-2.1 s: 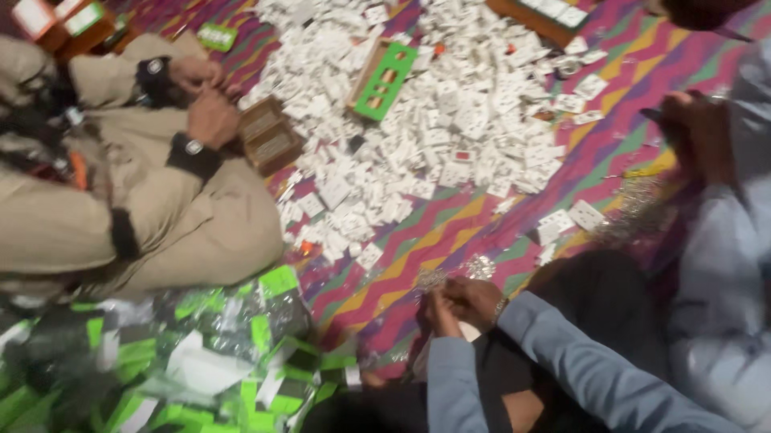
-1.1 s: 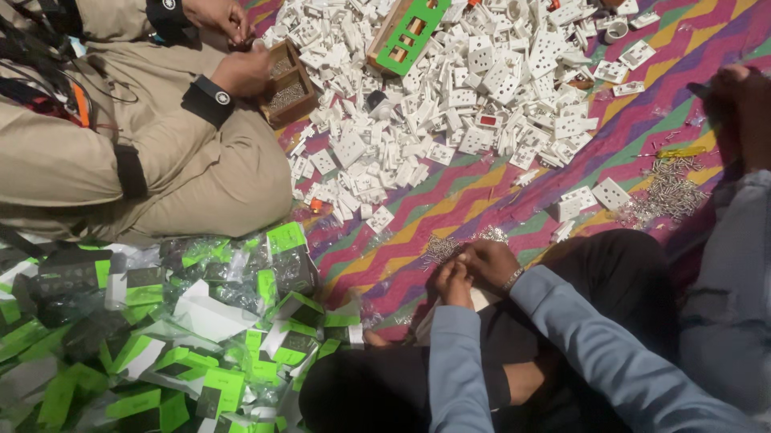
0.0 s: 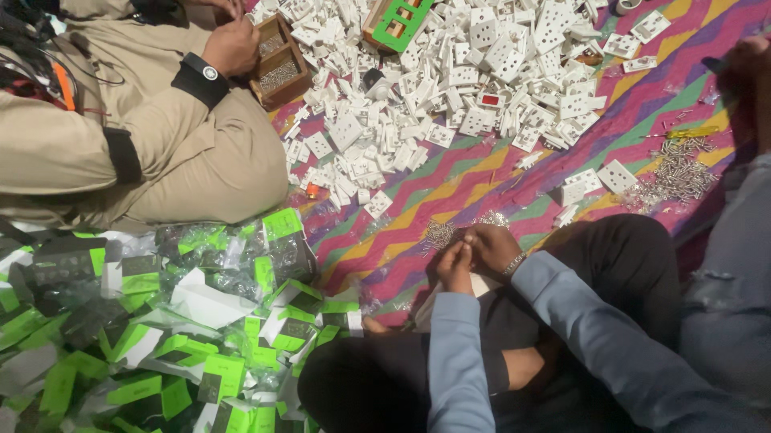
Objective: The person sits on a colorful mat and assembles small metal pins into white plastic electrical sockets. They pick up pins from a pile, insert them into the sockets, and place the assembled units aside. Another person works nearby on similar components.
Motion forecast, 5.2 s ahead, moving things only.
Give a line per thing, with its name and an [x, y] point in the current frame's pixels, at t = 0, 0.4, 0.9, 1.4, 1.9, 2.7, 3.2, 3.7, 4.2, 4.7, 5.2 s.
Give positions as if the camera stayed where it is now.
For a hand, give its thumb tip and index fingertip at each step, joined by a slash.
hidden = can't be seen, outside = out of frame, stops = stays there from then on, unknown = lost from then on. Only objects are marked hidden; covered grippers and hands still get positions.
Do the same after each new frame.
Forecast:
left hand: [468, 240]/[466, 235] [466, 239]/[471, 238] [461, 241]/[465, 243] [460, 247]/[465, 248] [455, 244]/[462, 244] [468, 242]/[476, 245] [459, 246]/[469, 253] [454, 243]/[456, 247] [457, 244]/[453, 242] [470, 253]/[457, 244] [466, 253]/[457, 253]
right hand: [469, 239]/[469, 240] [466, 241]/[465, 236] [460, 235]/[460, 241] [455, 242]/[458, 242] [455, 248]/[449, 249] [466, 242]/[458, 242] [470, 246]/[469, 247] [568, 212]/[565, 205] [619, 206]/[617, 202] [643, 195]/[634, 193] [691, 178]/[700, 180]

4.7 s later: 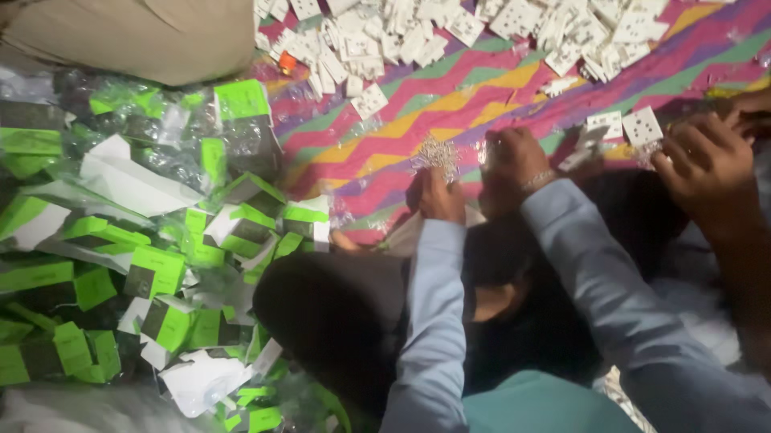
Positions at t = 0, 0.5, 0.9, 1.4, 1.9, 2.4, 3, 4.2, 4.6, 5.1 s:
small pile of metal pins: [436, 154] [436, 154] [436, 154] [436, 154] [436, 154] [436, 154] [436, 154] [456, 148] [443, 150] [441, 150]
left hand: [453, 179]/[442, 167] [447, 178]/[438, 176] [446, 172]/[438, 171] [406, 173]/[398, 171] [407, 178]/[382, 174] [419, 174]/[393, 169] [470, 178]/[418, 153] [465, 160]/[449, 127] [461, 178]/[436, 137] [443, 178]/[410, 152]
right hand: [667, 153]/[661, 149] [698, 144]/[706, 148] [471, 146]/[476, 140] [480, 150]/[485, 144] [454, 176]/[456, 173] [478, 147]/[487, 146] [486, 154]/[493, 137] [468, 169]/[465, 142] [467, 161]/[462, 133] [472, 161]/[466, 145]

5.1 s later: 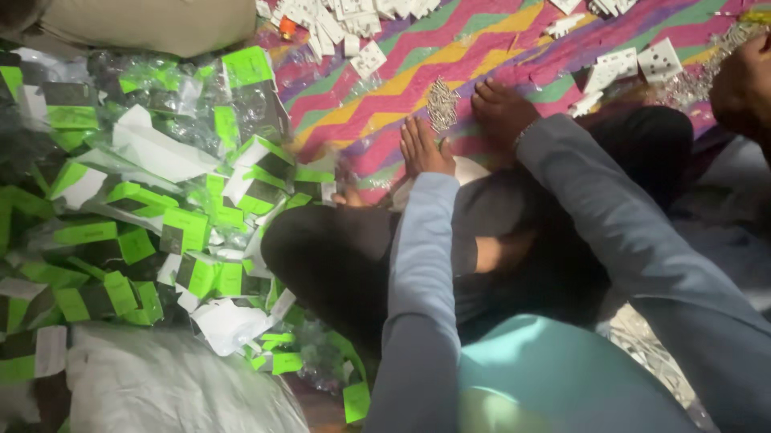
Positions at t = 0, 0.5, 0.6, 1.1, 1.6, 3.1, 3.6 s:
green and black cardboard box with white interior: [257, 93] [257, 93] [257, 93] [257, 93] [257, 93] [213, 88] [195, 62]
left hand: [449, 136]/[414, 111] [432, 153]/[395, 134] [432, 149]/[397, 133] [462, 140]/[425, 121] [467, 135]/[432, 116] [201, 109]/[181, 109] [176, 95]/[167, 84]
right hand: [476, 115]/[470, 99] [515, 71]/[512, 61] [527, 60]/[522, 54] [509, 78]/[505, 74] [500, 86]/[497, 84] [482, 105]/[486, 105] [480, 101]/[484, 101]

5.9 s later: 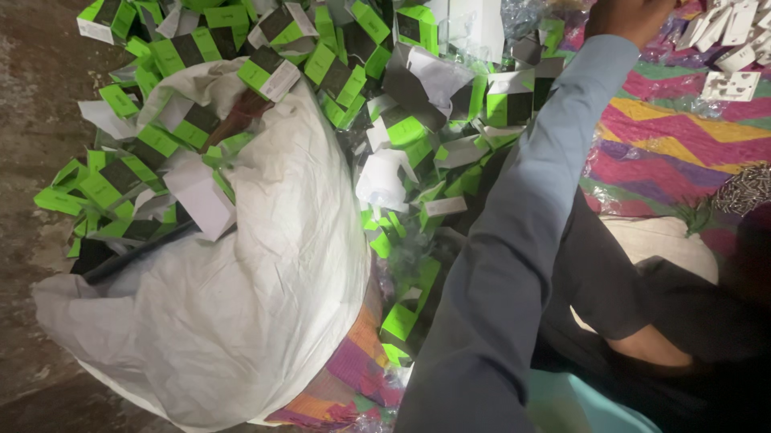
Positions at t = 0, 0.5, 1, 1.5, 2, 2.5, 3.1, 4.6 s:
white plastic socket plate: [730, 85] [730, 85] [730, 85] [730, 85] [730, 85] [730, 85] [697, 106] [760, 61]

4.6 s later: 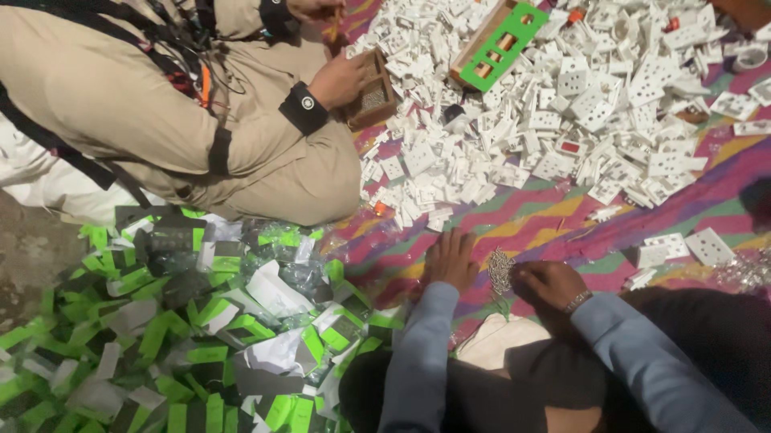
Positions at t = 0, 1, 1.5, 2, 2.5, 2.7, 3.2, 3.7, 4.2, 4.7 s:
left hand: [475, 263]/[467, 230] [420, 282]/[419, 259] [354, 312]/[351, 300] [364, 304]/[351, 294] [342, 289]/[330, 275] [333, 299]/[318, 286] [362, 293]/[353, 281] [382, 303]/[385, 294] [404, 317]/[402, 308] [425, 312]/[419, 303]
right hand: [523, 275]/[519, 268] [527, 270]/[530, 260] [529, 275]/[531, 267] [524, 275]/[524, 267] [519, 276]/[517, 268] [519, 278]/[516, 269] [518, 282]/[515, 274] [517, 280]/[512, 275] [518, 281]/[514, 277] [526, 284]/[537, 270]

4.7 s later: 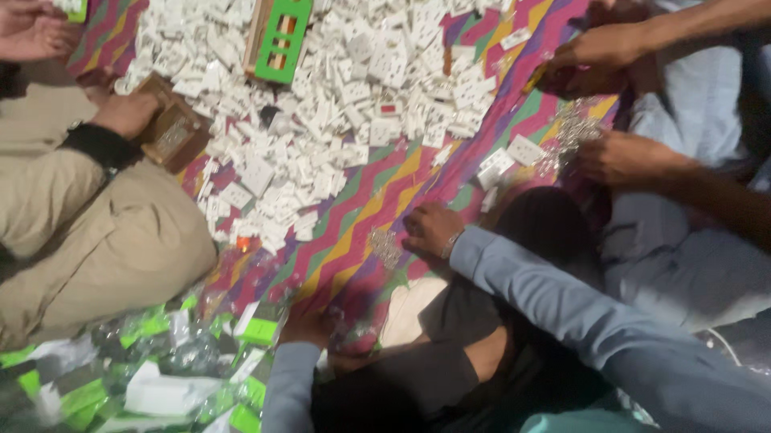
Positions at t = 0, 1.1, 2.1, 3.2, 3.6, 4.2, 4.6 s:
left hand: [339, 314]/[331, 308] [334, 307]/[323, 305] [333, 302]/[322, 299] [329, 304]/[324, 305] stops
right hand: [408, 244]/[412, 227] [418, 224]/[421, 222] [419, 218]/[427, 217] [419, 222]/[412, 210] [416, 228]/[414, 224] [420, 229]/[416, 223] [421, 231]/[418, 222]

